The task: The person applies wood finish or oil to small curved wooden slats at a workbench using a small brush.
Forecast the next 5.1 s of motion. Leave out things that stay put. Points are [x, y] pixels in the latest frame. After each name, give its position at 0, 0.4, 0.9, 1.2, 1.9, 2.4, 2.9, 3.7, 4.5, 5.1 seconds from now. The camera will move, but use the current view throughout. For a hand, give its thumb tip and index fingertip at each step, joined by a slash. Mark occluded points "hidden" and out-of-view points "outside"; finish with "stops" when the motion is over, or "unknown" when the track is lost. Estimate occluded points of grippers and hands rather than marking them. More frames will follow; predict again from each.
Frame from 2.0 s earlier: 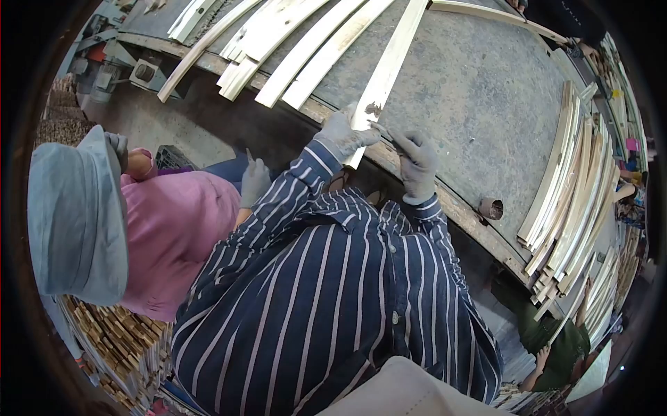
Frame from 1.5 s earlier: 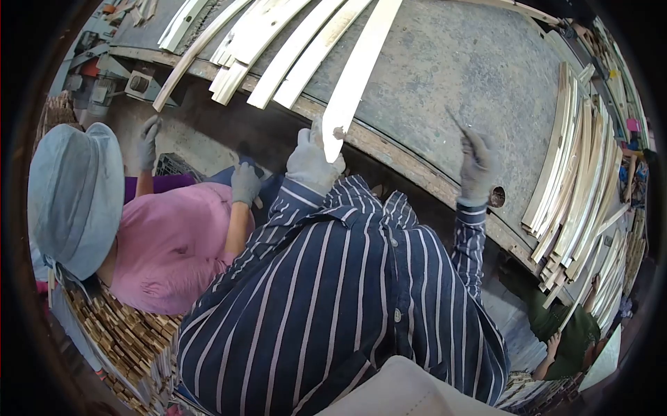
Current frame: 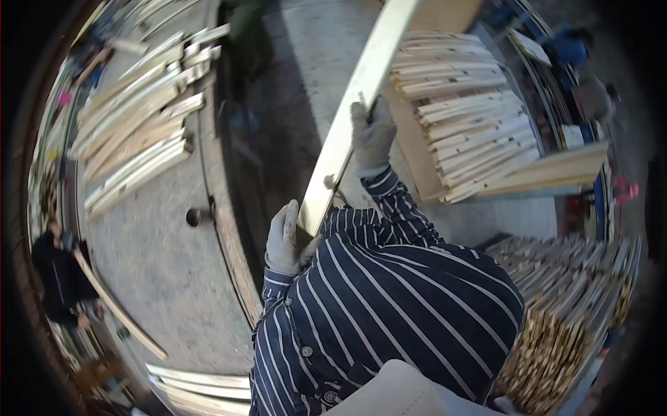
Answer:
pale curved wooden slat with a large dark patch: [363, 88] [459, 100] [441, 92] [424, 91] hidden hidden hidden hidden hidden hidden
pale curved wooden slat with a small knot: [198, 378] [198, 378] [198, 378] [198, 378] [198, 378] [198, 378] outside [298, 400] [185, 325] [164, 263]
thin metal applicator blade: [366, 105] hidden hidden hidden [350, 65] [297, 281] [300, 347] [323, 368] [211, 241] [242, 285]
left hand: [319, 235]/[292, 202] [374, 187]/[361, 159] [358, 148]/[348, 126] [350, 157]/[339, 137] [333, 201]/[316, 192] [319, 365]/[320, 377] [324, 370]/[322, 369] [344, 344]/[328, 366] [255, 312]/[236, 310] [275, 283]/[236, 290]
right hand: [356, 103]/[365, 102] [457, 96]/[462, 101] [436, 87]/[443, 91] [419, 85]/[428, 86] [355, 74]/[353, 73] [301, 267]/[295, 278] [302, 342]/[298, 348] [317, 356]/[320, 368] [220, 241]/[220, 235] [252, 269]/[237, 275]

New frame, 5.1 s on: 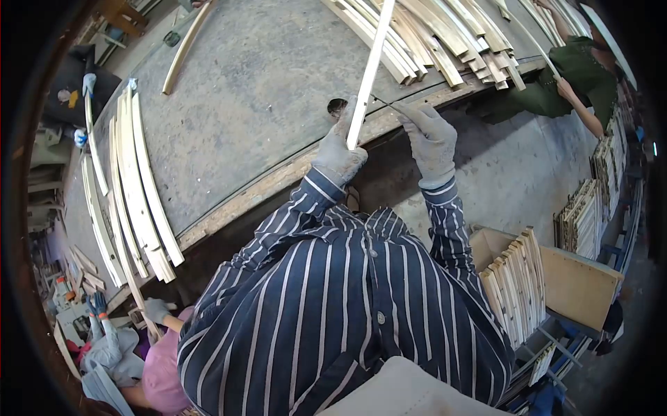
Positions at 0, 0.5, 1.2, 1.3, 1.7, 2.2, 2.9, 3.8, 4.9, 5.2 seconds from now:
pale curved wooden slat with a small knot: [376, 52] [360, 55] [278, 71] [267, 80] [270, 95] [273, 109] [277, 85] [290, 76] [244, 84] [246, 83]
thin metal applicator blade: [388, 105] [362, 108] [351, 100] [334, 108] [305, 120] [303, 117] [340, 101] [345, 115] [296, 120] [285, 129]
left hand: [359, 151]/[352, 110] [345, 166]/[340, 126] [282, 150]/[303, 140] [289, 151]/[301, 146] [312, 156]/[311, 175] [268, 162]/[302, 154] [317, 144]/[306, 135] [324, 119]/[316, 115] [294, 148]/[292, 132] [297, 149]/[294, 146]
right hand: [404, 117]/[401, 101] [376, 117]/[371, 112] [341, 114]/[345, 121] [328, 119]/[333, 125] [297, 135]/[297, 138] [296, 141]/[297, 136] [338, 89]/[341, 89] [351, 112]/[352, 110] [324, 128]/[310, 119] [315, 130]/[297, 123]

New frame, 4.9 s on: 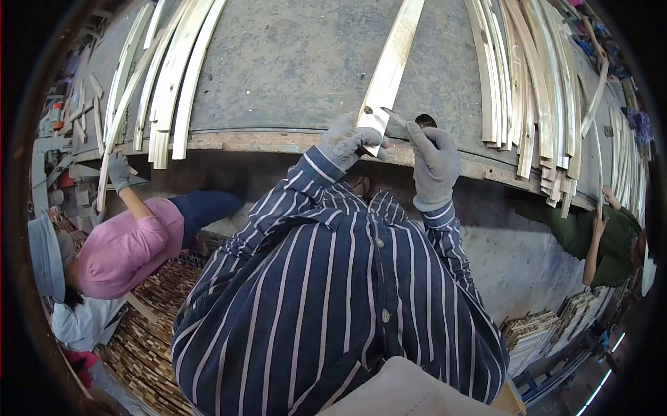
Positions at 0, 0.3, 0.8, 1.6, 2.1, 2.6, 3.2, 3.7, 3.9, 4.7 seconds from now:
pale curved wooden slat with a small knot: [394, 57] [390, 54] [387, 52] [389, 55] [389, 56] [387, 54] [383, 53] [385, 51] [382, 63] [388, 67]
thin metal applicator blade: [397, 118] [383, 118] [378, 111] [380, 115] [375, 118] [383, 118] [373, 116] [376, 104] [435, 115] [418, 128]
left hand: [379, 143]/[386, 125] [377, 141]/[375, 135] [367, 139]/[364, 131] [367, 136]/[377, 122] [366, 145]/[379, 126] [369, 146]/[365, 139] [359, 143]/[357, 128] [360, 138]/[361, 125] [361, 147]/[360, 136] [364, 152]/[365, 138]
right hand: [415, 144]/[411, 128] [407, 139]/[399, 122] [407, 130]/[394, 115] [396, 139]/[395, 123] [394, 139]/[390, 127] [403, 144]/[399, 130] [402, 133]/[389, 121] [399, 125]/[388, 113] [445, 123]/[447, 118] [430, 139]/[428, 137]

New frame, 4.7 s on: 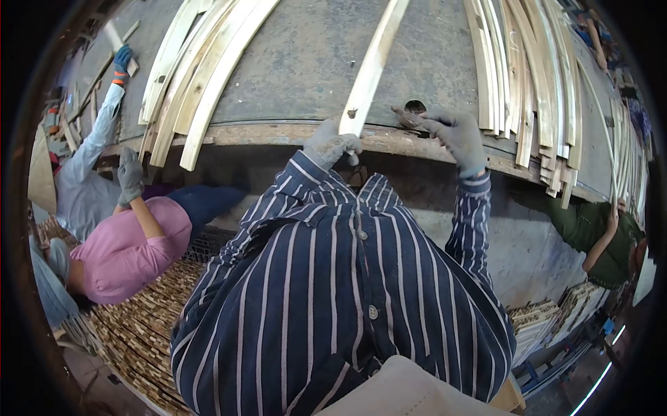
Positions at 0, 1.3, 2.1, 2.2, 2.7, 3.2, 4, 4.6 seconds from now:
pale curved wooden slat with a small knot: [377, 54] [381, 49] [388, 57] [393, 57] [405, 54] [392, 43] [386, 43] [383, 38]
thin metal applicator blade: [411, 116] [371, 108] [422, 115] [433, 117] [438, 130] [381, 105] [386, 101] [379, 91]
left hand: [354, 142]/[356, 128] [362, 137]/[375, 120] [381, 128]/[385, 122] [394, 115]/[392, 118] [410, 108]/[403, 106] [380, 123]/[384, 113] [370, 134]/[370, 125] [363, 133]/[354, 122]
right hand: [423, 127]/[421, 126] [390, 129]/[387, 113] [432, 127]/[429, 118] [441, 130]/[442, 119] [464, 148]/[457, 136] [403, 127]/[396, 110] [408, 124]/[402, 108] [408, 110]/[394, 96]

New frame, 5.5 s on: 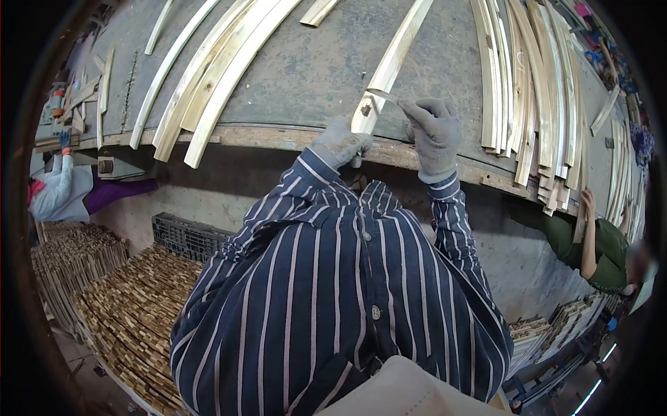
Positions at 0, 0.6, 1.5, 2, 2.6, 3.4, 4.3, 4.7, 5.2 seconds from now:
pale curved wooden slat with a small knot: [396, 52] [397, 57] [463, 35] [529, 122] [525, 303] [474, 340] [422, 387] [392, 397] [444, 368]
thin metal applicator blade: [388, 98] [388, 106] [466, 72] [530, 222] [495, 353] [454, 371] [415, 393] hidden hidden
left hand: [369, 143]/[368, 136] [369, 139]/[378, 124] [396, 176]/[397, 157] [385, 187]/[401, 154] [396, 284]/[432, 269] [393, 297]/[410, 299] [395, 324]/[416, 341] [394, 340]/[403, 356] [449, 332]/[455, 338]
right hand: [412, 118]/[405, 105] [402, 127]/[400, 114] [457, 71]/[455, 71] [511, 223]/[552, 221] [492, 348]/[518, 354] [458, 363]/[471, 368] [425, 390]/[423, 395] [395, 387]/[391, 385] [449, 363]/[444, 359]

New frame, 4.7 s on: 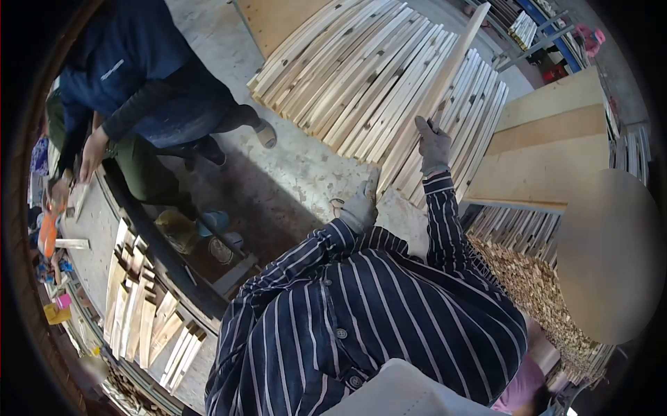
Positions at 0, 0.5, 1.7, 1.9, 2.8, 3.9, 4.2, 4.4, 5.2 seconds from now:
pale curved wooden slat with a small knot: [434, 100] [331, 45] hidden hidden hidden hidden hidden hidden hidden
tan curved wooden slat with several knots: outside outside outside outside outside outside outside outside [261, 412]
thin metal applicator blade: hidden hidden hidden hidden [278, 392] [274, 399] [235, 390] [220, 382] [230, 362]
left hand: [369, 204]/[372, 166] [296, 113]/[292, 95] [287, 234]/[272, 229] [298, 262]/[284, 256] [353, 411]/outside [336, 398]/[335, 389] [334, 389]/[335, 385] [335, 389]/[334, 386] [311, 378]/[309, 378]
right hand: [417, 118]/[420, 122] [321, 48]/[324, 56] [322, 46]/[322, 47] [293, 82]/[295, 83] [284, 393]/[279, 392] [274, 395]/[273, 395] [233, 389]/[231, 386] [217, 381]/[214, 378] [225, 363]/[225, 360]

